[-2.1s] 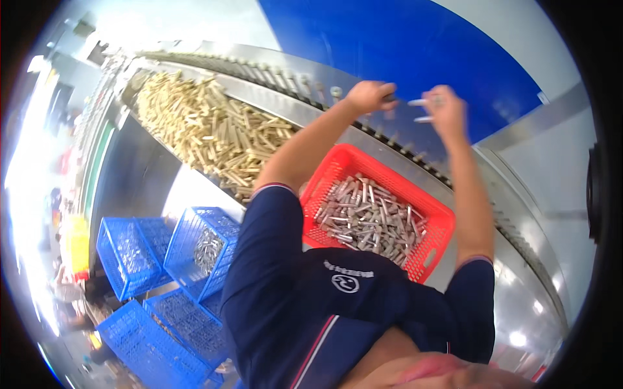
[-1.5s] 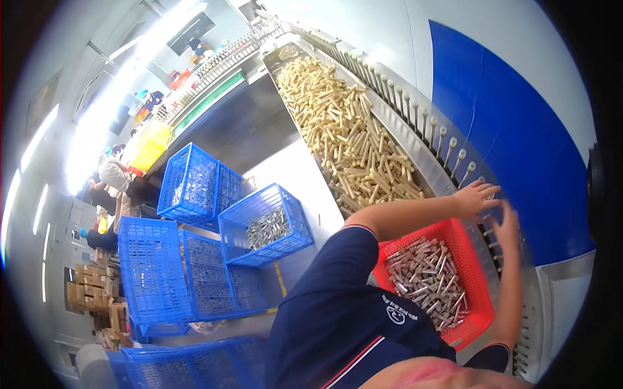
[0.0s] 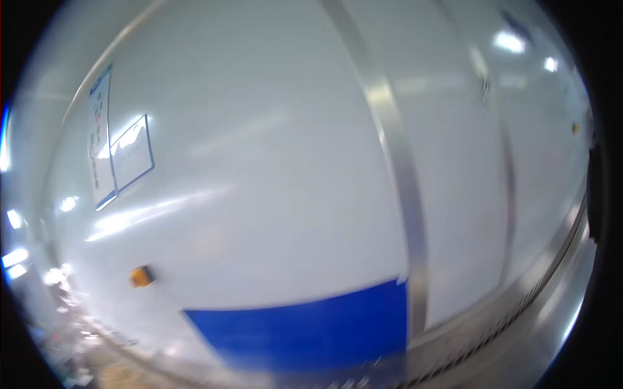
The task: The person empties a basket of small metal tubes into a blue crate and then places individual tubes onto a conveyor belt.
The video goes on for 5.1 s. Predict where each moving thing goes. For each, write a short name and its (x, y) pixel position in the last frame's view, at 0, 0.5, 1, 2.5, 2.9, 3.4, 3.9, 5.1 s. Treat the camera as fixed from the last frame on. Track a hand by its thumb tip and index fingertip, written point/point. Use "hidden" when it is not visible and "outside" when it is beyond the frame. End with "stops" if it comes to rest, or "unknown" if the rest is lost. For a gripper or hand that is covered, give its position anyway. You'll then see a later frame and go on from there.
left hand: outside (320, 367)/(324, 363) (380, 337)/(378, 329) (357, 350)/(357, 336) (380, 333)/(375, 329) (353, 350)/(353, 335) (358, 351)/(354, 338) (332, 331)/(325, 332)
right hand: (544, 253)/(539, 243) (480, 241)/(478, 231) (476, 178)/(471, 162) (373, 345)/(373, 331) (384, 319)/(390, 314) (372, 344)/(372, 330) (374, 380)/(370, 366) (363, 336)/(364, 335)

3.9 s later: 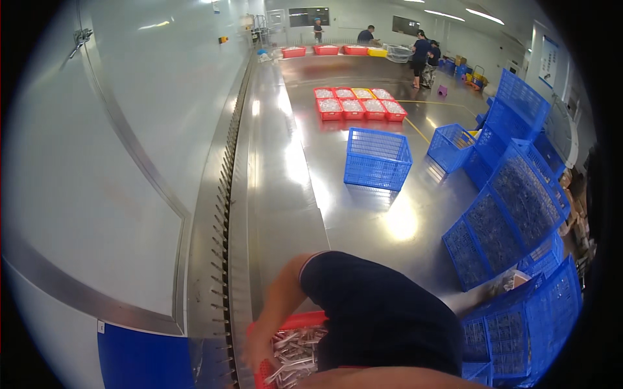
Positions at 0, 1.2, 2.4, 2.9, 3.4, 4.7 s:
left hand: (229, 384)/(211, 385) outside outside outside outside outside
right hand: (270, 370)/(250, 372) (212, 383)/(210, 380) (273, 376)/(262, 379) outside outside outside

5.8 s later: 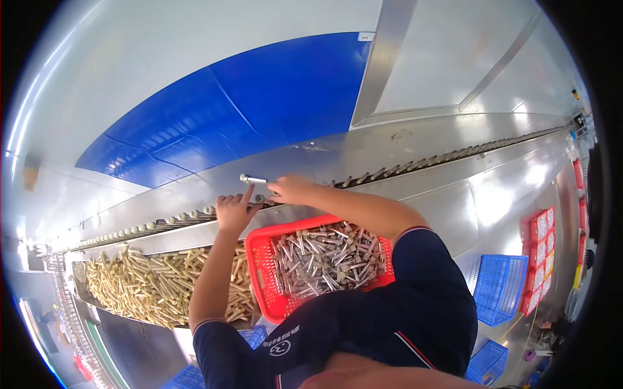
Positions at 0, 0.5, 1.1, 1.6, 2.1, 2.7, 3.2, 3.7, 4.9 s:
silver metal tube with pale plug: (253, 179) (259, 162) stops
left hand: (257, 207)/(252, 187) (261, 197)/(254, 194) (248, 216)/(241, 199) (275, 280)/(271, 259) (260, 201)/(256, 192) (240, 223)/(227, 209) (271, 190)/(263, 186) (275, 226)/(273, 218) (250, 247)/(246, 245)
right hand: (274, 202)/(275, 188) (314, 242)/(315, 220) (300, 250)/(300, 233) (292, 248)/(289, 250) (264, 183)/(269, 192) (299, 220)/(299, 205) (280, 216)/(284, 220) (302, 255)/(304, 249) (291, 200)/(292, 195)

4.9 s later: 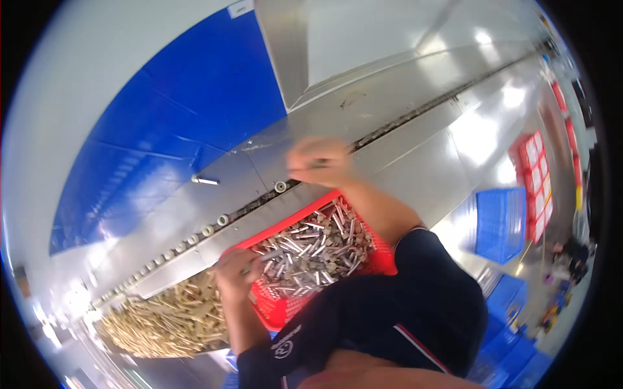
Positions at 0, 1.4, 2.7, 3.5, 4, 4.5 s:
left hand: (258, 256)/(253, 255) (255, 206)/(245, 195) (308, 230)/(296, 214) (323, 185)/(316, 173) (287, 162)/(279, 160) (288, 205)/(274, 190)
right hand: (295, 188)/(294, 181) (272, 191)/(269, 167) (340, 179)/(335, 191) (443, 284)/(431, 290) (308, 126)/(310, 146) (361, 169)/(358, 156)

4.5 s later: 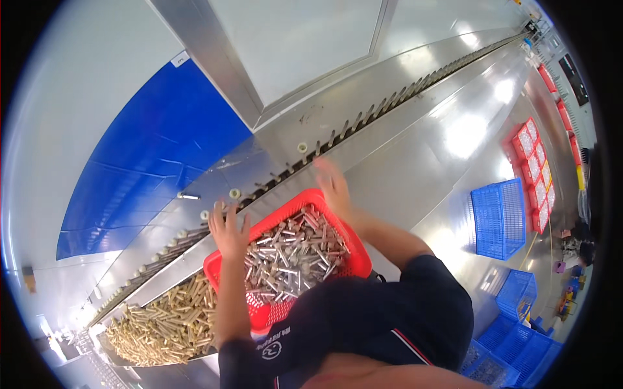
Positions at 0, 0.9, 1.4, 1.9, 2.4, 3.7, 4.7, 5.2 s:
left hand: (252, 215)/(237, 203) (228, 196)/(217, 189) (252, 245)/(235, 231) (247, 186)/(244, 185) (285, 247)/(278, 235) (235, 189)/(229, 194) (249, 219)/(235, 204) (235, 205)/(224, 191)
right hand: (314, 177)/(312, 166) (238, 160)/(244, 167) (268, 221)/(260, 211) (252, 186)/(251, 201) (283, 199)/(279, 193) (248, 161)/(249, 173) (288, 177)/(286, 182) (246, 194)/(249, 181)

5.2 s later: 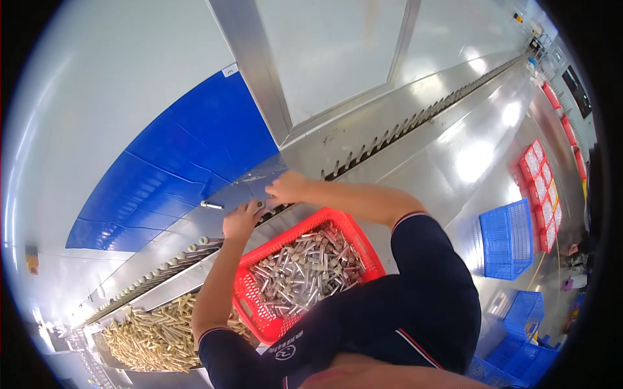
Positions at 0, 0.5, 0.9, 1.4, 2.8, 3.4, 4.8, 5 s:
handful of silver metal tubes: hidden hidden hidden hidden hidden hidden (246, 218) (239, 188)
left hand: (261, 214)/(252, 200) (272, 233)/(269, 225) (261, 232)/(252, 223) (266, 245)/(256, 238) (248, 264)/(240, 251) (251, 260)/(240, 247) (204, 244)/(199, 239) (242, 300)/(239, 295)
right hand: (273, 203)/(277, 192) (302, 168)/(309, 163) (288, 216)/(283, 203) (319, 231)/(314, 220) (267, 259)/(264, 247) (283, 245)/(287, 234) (245, 229)/(246, 218) (235, 194)/(244, 184)

